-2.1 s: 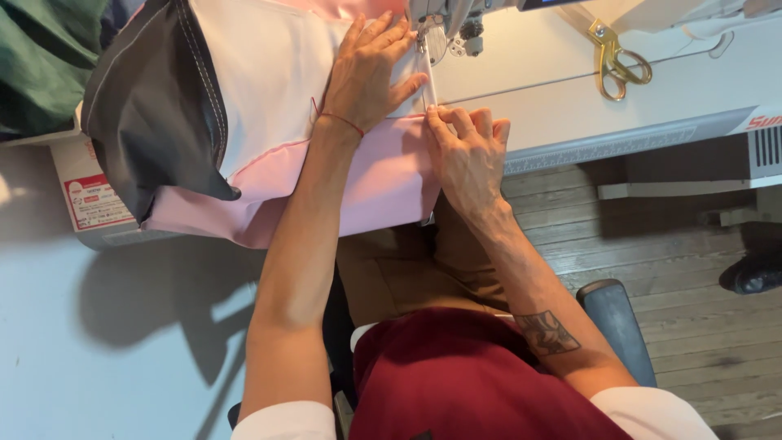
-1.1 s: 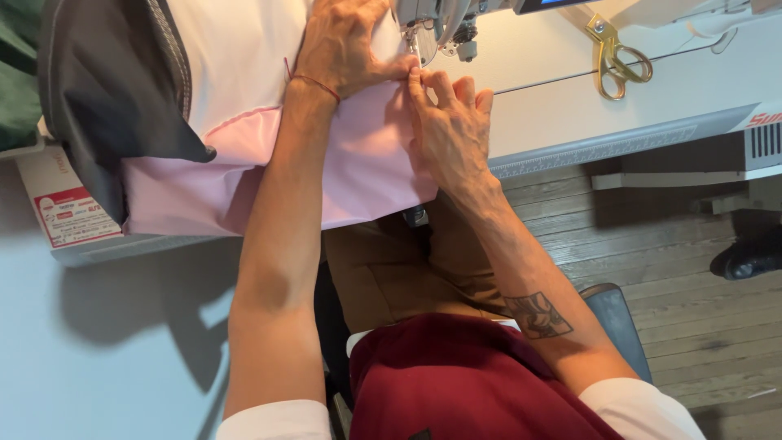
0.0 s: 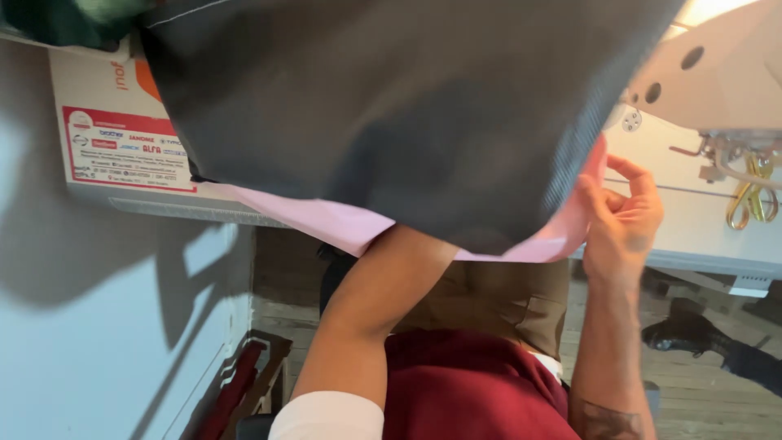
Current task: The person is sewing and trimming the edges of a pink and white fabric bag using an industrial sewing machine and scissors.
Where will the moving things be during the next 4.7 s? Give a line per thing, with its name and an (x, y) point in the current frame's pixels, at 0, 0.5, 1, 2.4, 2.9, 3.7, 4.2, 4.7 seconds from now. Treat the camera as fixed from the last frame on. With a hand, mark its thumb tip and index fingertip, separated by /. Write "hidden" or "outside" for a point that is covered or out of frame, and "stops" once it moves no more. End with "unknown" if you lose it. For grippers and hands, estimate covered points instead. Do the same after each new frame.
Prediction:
pink, white and black fabric bag: (391, 122) (373, 88) (393, 63) (403, 62) (400, 58) (397, 49) (410, 47) (401, 50)
left hand: (531, 80)/(535, 22) (565, 86)/(568, 20) (569, 83)/(581, 14) (571, 70)/(575, 18) unknown
right hand: (584, 178)/(604, 159) (548, 162)/(551, 137) (539, 168)/(558, 126) (565, 157)/(579, 111) (560, 155)/(576, 107) (563, 149)/(585, 102) (553, 183)/(573, 142) (553, 182)/(567, 152)

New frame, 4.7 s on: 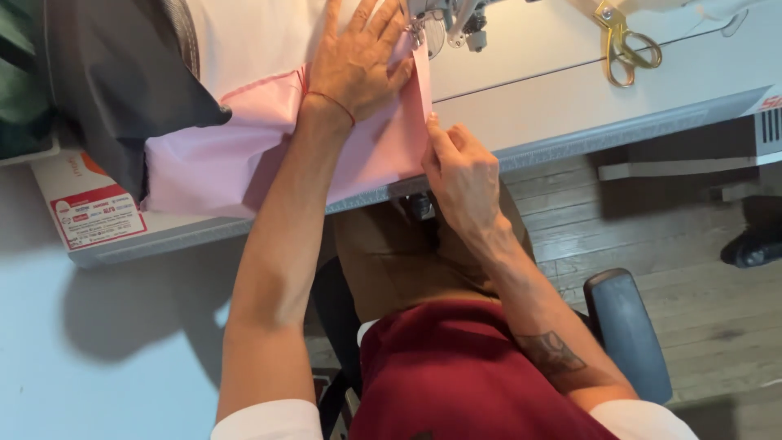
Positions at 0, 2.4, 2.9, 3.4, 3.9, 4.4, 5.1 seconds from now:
pink, white and black fabric bag: (244, 95) (244, 105) (238, 105) (234, 104) (229, 101) (233, 117) (300, 125)
right hand: (434, 151)/(431, 119) (445, 146)/(435, 101) (440, 140)/(433, 98) (441, 126)/(434, 82) (434, 108)/(427, 60) (433, 120)/(442, 95) (456, 110)/(474, 101)

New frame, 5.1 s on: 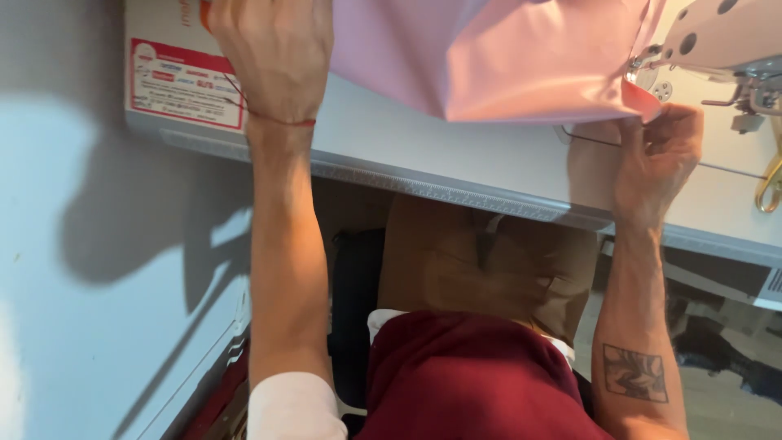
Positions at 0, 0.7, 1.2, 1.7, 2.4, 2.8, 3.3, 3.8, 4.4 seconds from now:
pink, white and black fabric bag: (470, 49) (445, 54) (415, 37) (422, 28) (423, 25) (427, 24) (446, 8) (439, 13) (424, 6)
left hand: (293, 2)/(289, 8) (343, 45)/(334, 16) (626, 229)/(713, 157) (554, 119)/(595, 50) (561, 103)/(591, 91) (567, 103)/(589, 100) (575, 105)/(600, 100) (576, 99)/(606, 95) (558, 101)/(588, 98)
right hand: (625, 116)/(646, 116) (596, 143)/(606, 129) (567, 158)/(601, 123) (570, 158)/(584, 127) (578, 152)/(585, 134) (582, 143)/(588, 122) (582, 173)/(602, 150) (573, 172)/(582, 151) (561, 172)/(569, 156)

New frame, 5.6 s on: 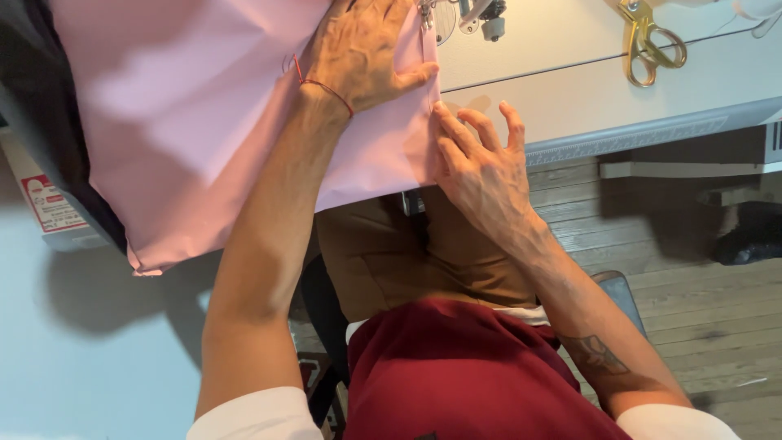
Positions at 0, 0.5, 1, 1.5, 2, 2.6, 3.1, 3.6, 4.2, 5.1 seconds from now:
pink, white and black fabric bag: (226, 110) (221, 112) (214, 121) (215, 115) (214, 113) (258, 100) (312, 20) (262, 118) (259, 84) (273, 101)
right hand: (449, 164)/(448, 145) (451, 155)/(450, 138) (449, 154)/(447, 128) (445, 144)/(445, 105) (444, 137)/(438, 92) (446, 160)/(468, 90) (448, 179)/(459, 142) (458, 177)/(462, 162) (438, 169)/(447, 139) (441, 204)/(435, 183)

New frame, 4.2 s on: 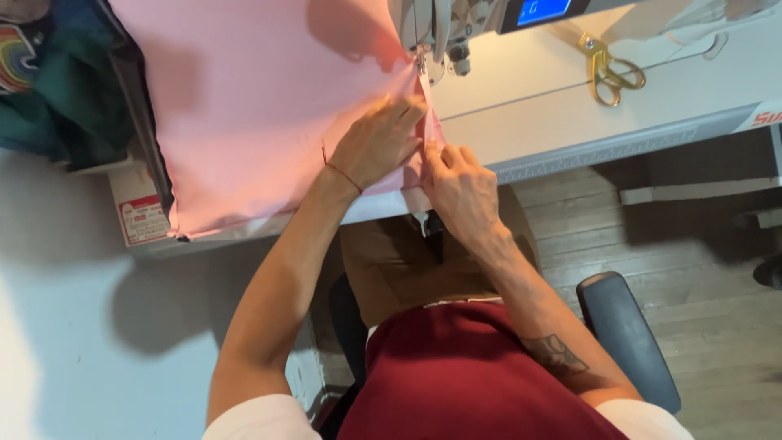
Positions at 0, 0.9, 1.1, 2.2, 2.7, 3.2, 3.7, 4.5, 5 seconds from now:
pink, white and black fabric bag: (281, 110) (292, 121) (272, 120) (264, 146) (272, 164) (271, 157) (268, 155) (257, 164) (254, 159)
left hand: (419, 141)/(421, 112) (137, 190)/(105, 178) (88, 168)/(108, 190) (232, 284)/(241, 334) (423, 143)/(429, 107) (415, 159)/(426, 130) (424, 160)/(421, 112) (423, 161)/(413, 109) (421, 152)/(409, 102)
right hand: (425, 168)/(430, 143) (432, 199)/(426, 183) (441, 197)/(422, 181) (444, 190)/(442, 162) (439, 199)/(435, 175) (428, 202)/(432, 178) (433, 202)/(428, 176) (431, 200)/(425, 175) (426, 193)/(425, 166)

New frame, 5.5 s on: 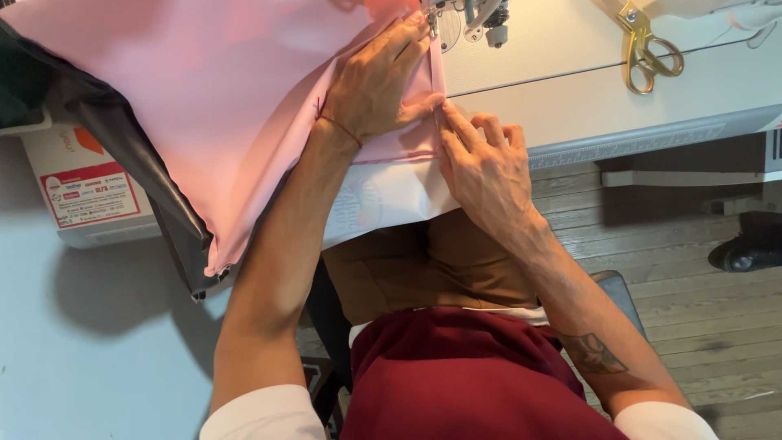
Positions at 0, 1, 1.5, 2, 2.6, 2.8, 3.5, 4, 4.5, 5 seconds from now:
pink, white and black fabric bag: (238, 108) (249, 112) (247, 103) (245, 98) (262, 84) (286, 68) (311, 46) (307, 98) (281, 124) (273, 123)
left hand: (439, 100)/(424, 37) (434, 84)/(415, 33) (433, 74)/(410, 34) (429, 78)/(410, 39) (401, 128)/(409, 99) (268, 179)/(235, 174) (137, 122)/(62, 177) (322, 310)/(189, 311) (437, 135)/(440, 105) (437, 137)/(452, 95)
right hand: (444, 153)/(445, 123) (441, 138)/(441, 105) (443, 119)/(441, 76) (450, 123)/(457, 98) (455, 129)/(459, 96) (456, 149)/(471, 121) (445, 190)/(432, 165) (483, 136)/(505, 116) (470, 129)/(466, 112) (461, 153)/(462, 130)

